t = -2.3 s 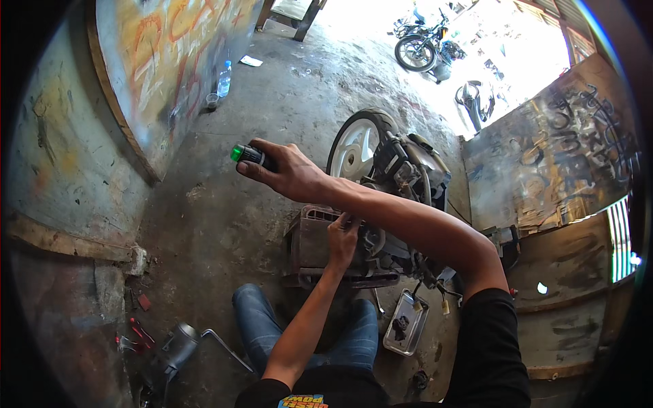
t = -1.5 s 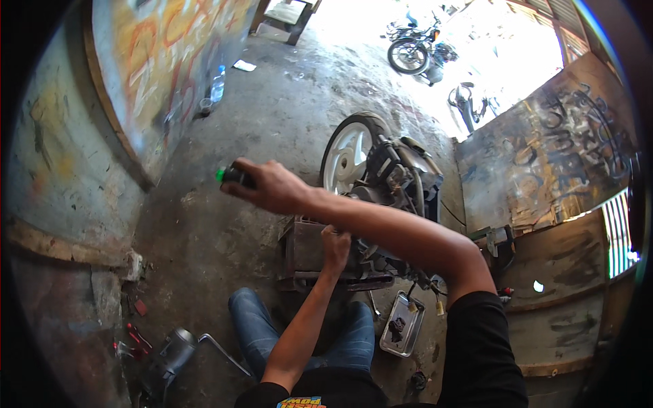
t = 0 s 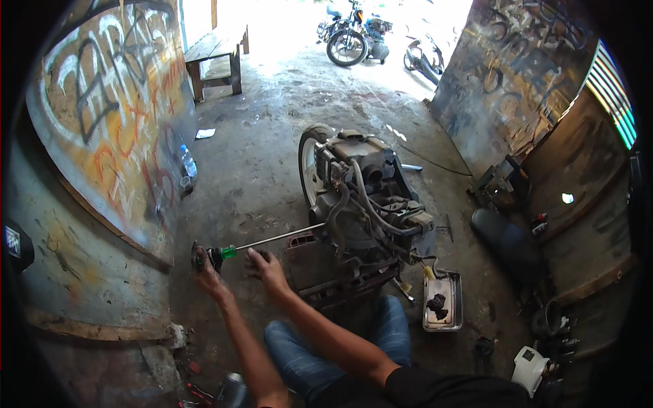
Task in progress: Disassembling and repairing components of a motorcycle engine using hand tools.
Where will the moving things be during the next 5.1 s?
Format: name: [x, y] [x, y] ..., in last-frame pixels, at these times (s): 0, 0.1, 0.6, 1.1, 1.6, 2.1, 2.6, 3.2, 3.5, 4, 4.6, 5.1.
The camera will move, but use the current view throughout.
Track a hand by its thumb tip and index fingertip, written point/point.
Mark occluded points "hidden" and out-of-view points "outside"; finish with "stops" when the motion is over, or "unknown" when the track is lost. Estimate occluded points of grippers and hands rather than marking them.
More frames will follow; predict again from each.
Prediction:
long screwdriver with green and black handle: [255, 244] [256, 245] [257, 244] [256, 245] [256, 245] [254, 247] [255, 246] [255, 244] [256, 245] [264, 266] stops
left hand: [197, 251]/[196, 244] [198, 251]/[194, 246] [202, 250]/[195, 245] [206, 253]/[192, 244] [199, 256]/[195, 250] [198, 259]/[192, 252] [201, 253]/[195, 249] [203, 259]/[199, 247] [201, 254]/[199, 247] [209, 279]/[212, 269] [209, 284]/[205, 269] [206, 287]/[197, 273]
right hand: [247, 254]/[249, 257] [263, 239]/[255, 235] [261, 236]/[256, 235] [262, 238]/[258, 237] [260, 238]/[254, 237] [262, 238]/[257, 236] [264, 233]/[259, 235] [266, 234]/[261, 238] [279, 231]/[274, 235] [293, 253]/[284, 255] stops

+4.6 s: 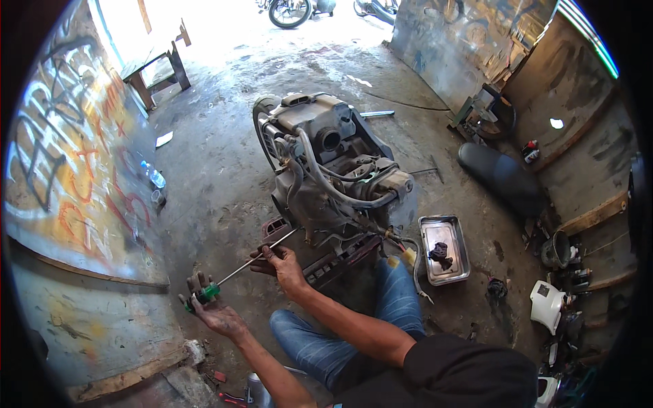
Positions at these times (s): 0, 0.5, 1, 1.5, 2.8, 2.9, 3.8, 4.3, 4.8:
left hand: [193, 304]/[185, 289] [191, 308]/[181, 295] [189, 309]/[186, 303] [191, 311]/[188, 298] [190, 313]/[184, 299] [189, 313]/[183, 296] [186, 297]/[184, 297] [192, 301]/[179, 289] [189, 298]/[189, 297]
right hand: [265, 246]/[258, 250] [266, 245]/[259, 250] [268, 248]/[261, 252] [267, 249]/[260, 254] [270, 246]/[263, 250] [270, 245]/[263, 249] [263, 249]/[257, 251] [260, 253]/[260, 257] [222, 297]/[208, 281]

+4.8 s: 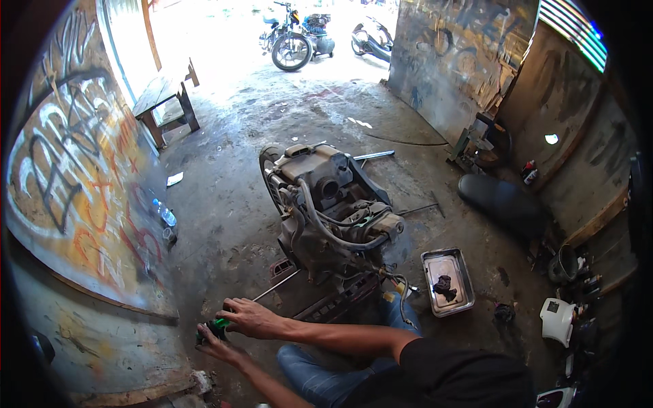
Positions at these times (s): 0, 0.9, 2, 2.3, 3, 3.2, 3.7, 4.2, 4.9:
right hand: [231, 330]/[219, 314] [226, 325]/[226, 316] [223, 320]/[223, 316] [223, 318]/[223, 314] [223, 322]/[228, 319] [223, 325]/[225, 319] [222, 324]/[225, 317] [216, 321]/[219, 313] [222, 323]/[222, 315]

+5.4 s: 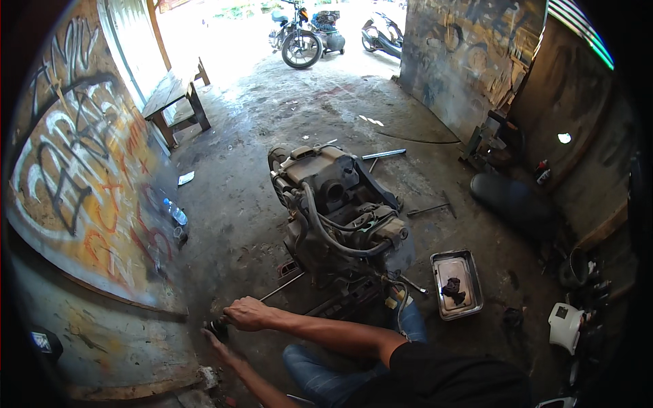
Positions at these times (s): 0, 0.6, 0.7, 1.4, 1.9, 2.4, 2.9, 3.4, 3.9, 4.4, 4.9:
long screwdriver with green and black handle: [257, 302] [257, 302] [257, 303] [258, 304] [257, 304] [252, 304] [254, 309] [246, 316] [427, 355] [442, 372] hidden
left hand: [206, 332]/[209, 324] [206, 334]/[210, 323] [206, 333]/[210, 323] [204, 332]/[207, 325] [202, 339]/[198, 326] [252, 310]/[255, 302] [293, 278]/[298, 272] [298, 271]/[302, 269] [286, 247]/[279, 243] [280, 241]/[273, 242] [281, 244]/[271, 242]
right hand: [229, 322]/[236, 317] [227, 321]/[236, 316] [226, 321]/[234, 317] [231, 327]/[237, 318] [232, 325]/[236, 317] [241, 315]/[239, 313] [244, 318]/[243, 318] [231, 321]/[230, 318] [420, 355]/[419, 355] [441, 373]/[443, 375] [427, 363]/[432, 360]

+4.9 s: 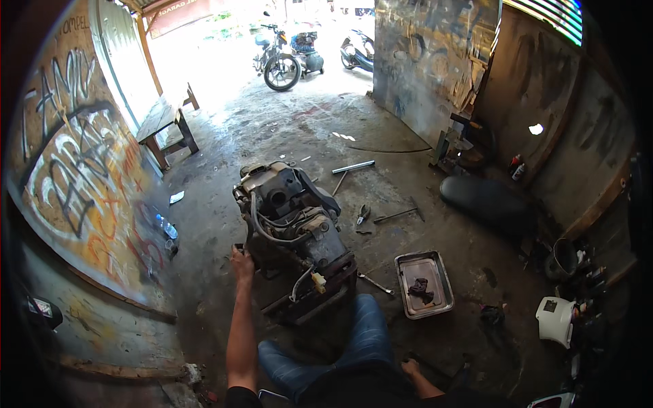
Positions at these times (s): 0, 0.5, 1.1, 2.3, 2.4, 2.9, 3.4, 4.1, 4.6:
small black engine part: [240, 248] [226, 257] [375, 315] [405, 331] [412, 345] hidden hidden hidden hidden
metal T-handle socket wrench: [449, 377] [449, 377] [449, 377] [449, 377] [449, 377] hidden hidden [407, 258] [397, 239]
left hand: [245, 246]/[238, 245] [234, 252]/[230, 257] [358, 319]/[358, 309] [278, 269]/[279, 258] [272, 273]/[274, 259] [271, 328]/[266, 316] [303, 328]/[299, 320] [369, 251]/[384, 250] [345, 234]/[364, 235]
right hand: [399, 363]/[407, 361] [378, 322]/[380, 319] [382, 309]/[375, 310] [399, 333]/[407, 328] [406, 348]/[416, 342] [414, 379]/[424, 371] [423, 350]/[426, 343] [430, 290]/[425, 293] [407, 251]/[403, 263]

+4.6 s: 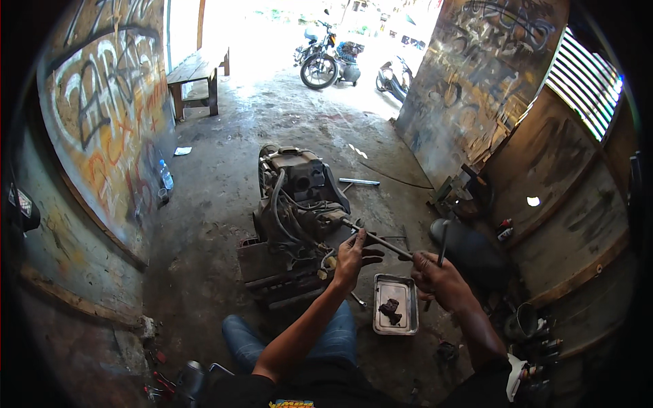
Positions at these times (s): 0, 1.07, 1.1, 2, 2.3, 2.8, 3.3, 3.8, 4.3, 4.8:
metal T-handle socket wrench: [398, 251] [395, 249] [395, 244] [397, 237] [396, 233] [393, 237] [393, 234] [393, 239] [391, 248] [395, 251]
left hand: [364, 231]/[376, 238] [425, 259]/[425, 294] [426, 257]/[427, 291] [427, 248]/[428, 286] [429, 242]/[430, 278] [430, 253]/[434, 286] [427, 249]/[439, 277] [430, 259]/[431, 290] [431, 265]/[430, 294] [432, 266]/[428, 297]
right hand: [419, 256]/[411, 266] [497, 180]/[470, 165] [484, 179]/[459, 171] [455, 172]/[437, 190] [471, 162]/[450, 177] [447, 165]/[438, 190] [448, 168]/[439, 189] [456, 175]/[445, 197] [477, 177]/[449, 186] [521, 185]/[494, 168]

